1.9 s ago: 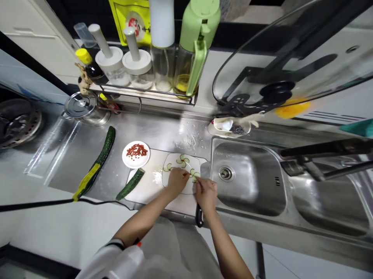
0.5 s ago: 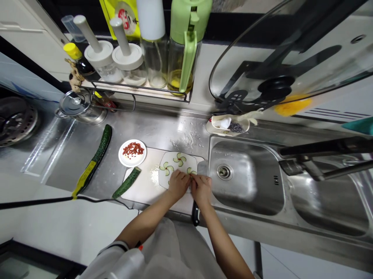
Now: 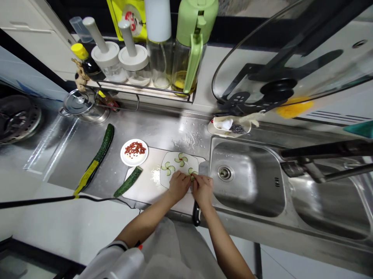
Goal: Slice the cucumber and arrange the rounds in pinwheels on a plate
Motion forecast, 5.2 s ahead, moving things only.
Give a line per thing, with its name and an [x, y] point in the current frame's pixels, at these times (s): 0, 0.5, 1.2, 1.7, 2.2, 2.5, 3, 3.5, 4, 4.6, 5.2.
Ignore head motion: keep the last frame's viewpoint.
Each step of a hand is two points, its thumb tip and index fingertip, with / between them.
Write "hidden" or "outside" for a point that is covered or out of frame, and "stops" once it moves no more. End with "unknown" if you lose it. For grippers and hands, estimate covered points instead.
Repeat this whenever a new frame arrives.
left hand: [191, 180]/[190, 179] [165, 167]/[166, 164] [125, 155]/[124, 154] [124, 154]/[125, 155] [161, 175]/[162, 174] [174, 184]/[175, 185] [176, 185]/[177, 186] [176, 186]/[177, 186] [165, 181]/[167, 178] [163, 179]/[162, 173] [160, 178]/[160, 173]
right hand: [195, 179]/[192, 174] [195, 179]/[191, 173] [184, 180]/[181, 175] [183, 179]/[180, 175] [185, 183]/[182, 177] [183, 188]/[180, 182] [181, 189]/[178, 183] [181, 189]/[177, 184] [189, 188]/[187, 181] [195, 182]/[196, 175] [195, 178]/[195, 175]

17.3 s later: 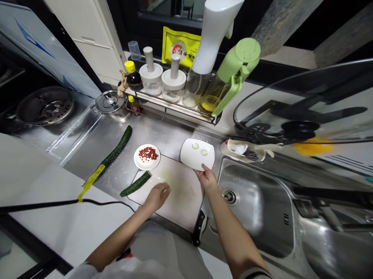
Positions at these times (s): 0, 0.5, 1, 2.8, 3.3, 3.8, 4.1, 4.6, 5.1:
short cut cucumber: [136, 184] [136, 184] [136, 184] [136, 184] [137, 184] [152, 191] [169, 200] [170, 201] [171, 197]
black-handled kitchen knife: [203, 210] [203, 210] [203, 210] [203, 210] [203, 210] [203, 210] [203, 210] [210, 213] [193, 206]
left hand: [169, 190]/[171, 189] [169, 191]/[170, 190] [168, 190]/[169, 189] [149, 183]/[144, 172] [146, 182]/[143, 172] [160, 192]/[163, 182] [178, 205]/[182, 195] [180, 203]/[183, 194] [178, 197]/[183, 189]

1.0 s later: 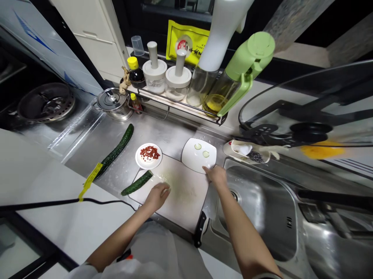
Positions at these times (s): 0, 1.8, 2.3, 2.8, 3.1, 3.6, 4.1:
short cut cucumber: [138, 184] [137, 183] [138, 183] [153, 191] [170, 201] [171, 201] [172, 197]
black-handled kitchen knife: [205, 211] [205, 211] [205, 211] [205, 211] [204, 211] [211, 214] [195, 207]
left hand: [169, 191]/[171, 189] [150, 182]/[145, 172] [147, 182]/[144, 171] [161, 192]/[164, 182] [179, 205]/[183, 195] [181, 204]/[184, 195] [179, 197]/[185, 190]

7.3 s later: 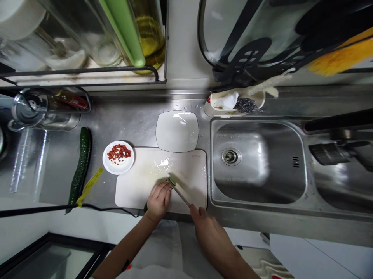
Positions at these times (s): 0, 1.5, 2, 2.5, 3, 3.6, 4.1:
black-handled kitchen knife: [186, 201] [179, 192] [185, 195] [187, 203] [188, 205] [186, 201] [183, 197]
right hand: [204, 220]/[190, 210] [189, 201]/[182, 197] [198, 212]/[190, 204] [204, 225]/[191, 212] [205, 225]/[192, 214] [201, 217]/[190, 211] [196, 210]/[187, 206]

